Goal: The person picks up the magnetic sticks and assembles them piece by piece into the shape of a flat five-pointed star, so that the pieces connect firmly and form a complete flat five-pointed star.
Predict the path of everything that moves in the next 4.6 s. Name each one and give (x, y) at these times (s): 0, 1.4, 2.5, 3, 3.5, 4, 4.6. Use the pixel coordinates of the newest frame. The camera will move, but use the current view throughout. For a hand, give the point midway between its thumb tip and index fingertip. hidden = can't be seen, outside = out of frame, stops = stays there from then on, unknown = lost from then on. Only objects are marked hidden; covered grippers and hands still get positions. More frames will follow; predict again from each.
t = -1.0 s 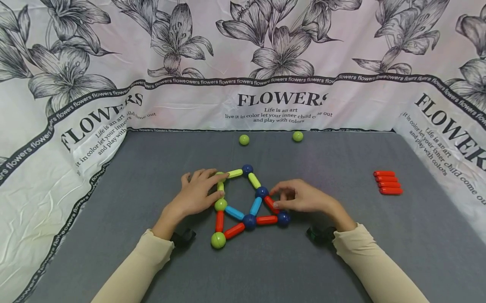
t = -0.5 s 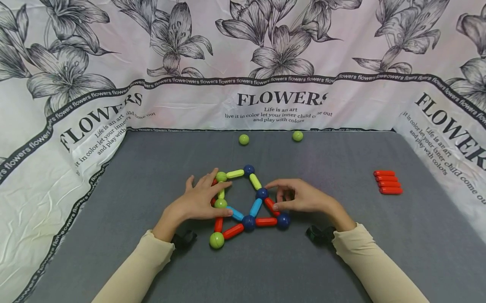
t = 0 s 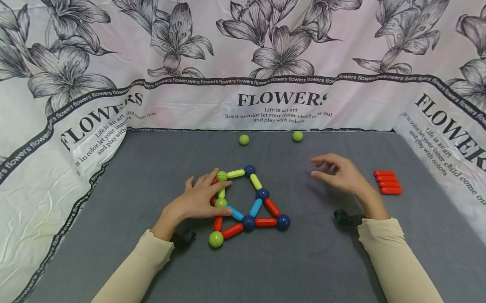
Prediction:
red magnetic stick: (384, 173) hidden (288, 183) (276, 194) stops

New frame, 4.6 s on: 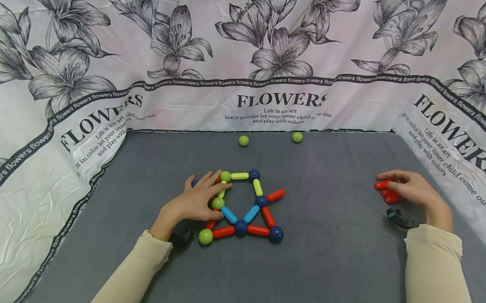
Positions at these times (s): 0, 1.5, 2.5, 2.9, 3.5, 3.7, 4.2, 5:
red magnetic stick: (276, 195) (281, 207) (281, 208) (279, 207) (275, 205) stops
red magnetic stick: (384, 185) (285, 178) (281, 187) (279, 190) stops
green magnetic ball: (297, 137) (297, 137) (297, 137) (297, 137) (297, 137) (297, 137) (297, 137) (293, 185)
right hand: (382, 179) (287, 179) (280, 197) (279, 199) (286, 181) (296, 167) (302, 136) (290, 186)

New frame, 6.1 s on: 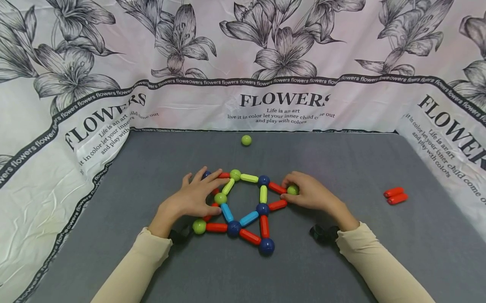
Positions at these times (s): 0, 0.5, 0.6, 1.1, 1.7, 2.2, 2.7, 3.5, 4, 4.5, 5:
right hand: (286, 193) (286, 191) (286, 192) (282, 196) (281, 196) (281, 196) (282, 195) (302, 180) (369, 169) (390, 181) (391, 180)

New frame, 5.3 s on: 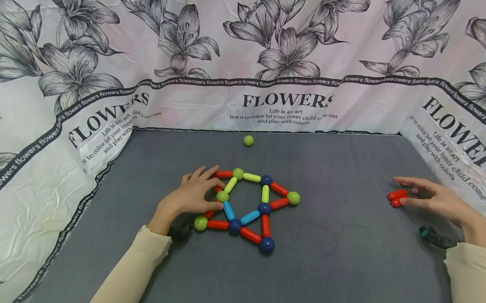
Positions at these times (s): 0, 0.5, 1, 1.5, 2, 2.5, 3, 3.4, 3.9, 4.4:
magnetic stick and ball star frame: (250, 217) (250, 217) (249, 218) (254, 219) (254, 220) (250, 220) (236, 212) (222, 209) (219, 210) (215, 207)
red magnetic stick: (279, 204) (279, 204) (279, 204) (281, 202) (281, 202) (279, 203) (268, 208) (254, 216) (251, 221) (245, 222)
red magnetic stick: (279, 189) (279, 189) (279, 189) (279, 188) (279, 188) (278, 189) (274, 194) (265, 204) (263, 211) (259, 213)
red magnetic stick: (397, 194) (391, 189) (343, 170) (325, 162) (329, 164) (327, 153) (278, 185) (277, 184) (275, 190) (274, 194)
red magnetic stick: (400, 202) (392, 195) (342, 175) (323, 168) (327, 171) stops
green magnetic ball: (293, 198) (293, 198) (293, 198) (293, 195) (293, 195) (293, 197) (285, 207) (271, 220) (266, 228) (260, 231)
left hand: (229, 197) (228, 197) (228, 198) (229, 203) (228, 203) (229, 198) (218, 181) (211, 181) stops
right hand: (395, 188) (386, 191) (340, 173) (323, 160) (329, 163) (326, 156) (281, 188) (278, 189) (276, 190) (274, 195)

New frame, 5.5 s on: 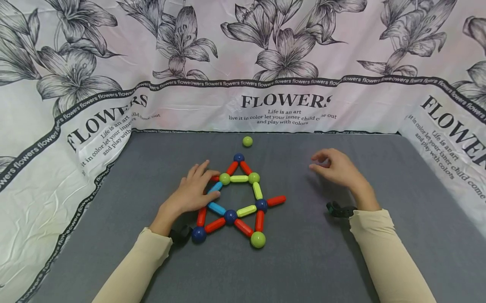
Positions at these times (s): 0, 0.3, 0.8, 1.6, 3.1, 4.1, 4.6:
magnetic stick and ball star frame: (217, 209) (218, 209) (220, 211) (222, 211) (212, 215) (208, 216) (216, 214)
red magnetic stick: (243, 227) (243, 227) (246, 232) (247, 233) (236, 237) (242, 237) (242, 237)
red magnetic stick: (260, 221) (260, 221) (263, 226) (263, 228) (254, 231) (259, 231) (259, 231)
red magnetic stick: (325, 171) (323, 171) (280, 181) (276, 186) (266, 188) stops
green magnetic ball: (258, 240) (258, 240) (260, 245) (260, 247) (250, 250) (256, 251) (256, 251)
green magnetic ball: (248, 141) (248, 141) (248, 141) (248, 141) (248, 141) (261, 151) (287, 181)
left hand: (223, 183) (223, 189) (227, 191) (227, 192) (217, 196) (214, 196) (221, 194)
right hand: (312, 167) (323, 173) (282, 184) (278, 191) (269, 152) (263, 152) (288, 181)

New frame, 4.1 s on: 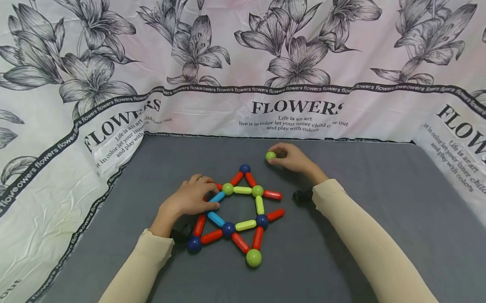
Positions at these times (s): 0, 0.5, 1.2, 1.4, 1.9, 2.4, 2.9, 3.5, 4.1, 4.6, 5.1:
magnetic stick and ball star frame: (216, 220) (225, 219) (229, 219) (229, 219) (229, 220) (229, 219) (243, 226) (245, 227) (247, 228) stops
red magnetic stick: (241, 243) (241, 243) (241, 243) (241, 243) (241, 243) (261, 244) (280, 249) (281, 247) (285, 248) (286, 248) (290, 248)
red magnetic stick: (258, 238) (258, 238) (258, 238) (258, 238) (258, 238) (278, 238) (295, 241) (297, 239) (300, 239) (301, 237) (304, 236)
red magnetic stick: (276, 215) (276, 215) (288, 211) (288, 210) (289, 211) (288, 209) (302, 211) stops
red magnetic stick: (273, 195) (273, 195) (283, 195) (282, 195) (283, 195) (284, 195) (294, 197) stops
green magnetic ball: (254, 258) (254, 258) (254, 258) (254, 258) (254, 258) (277, 259) (298, 262) (301, 260) (305, 260) (306, 259) (311, 257)
green magnetic ball: (271, 157) (297, 188) (298, 199) (300, 199) (301, 202) (299, 199) (313, 202) (311, 198) hidden hidden hidden
left hand: (223, 201) (230, 198) (234, 199) unknown
right hand: (272, 157) (298, 187) (291, 204) (291, 203) (291, 212) (292, 199) (301, 193) (293, 196) (299, 217) stops

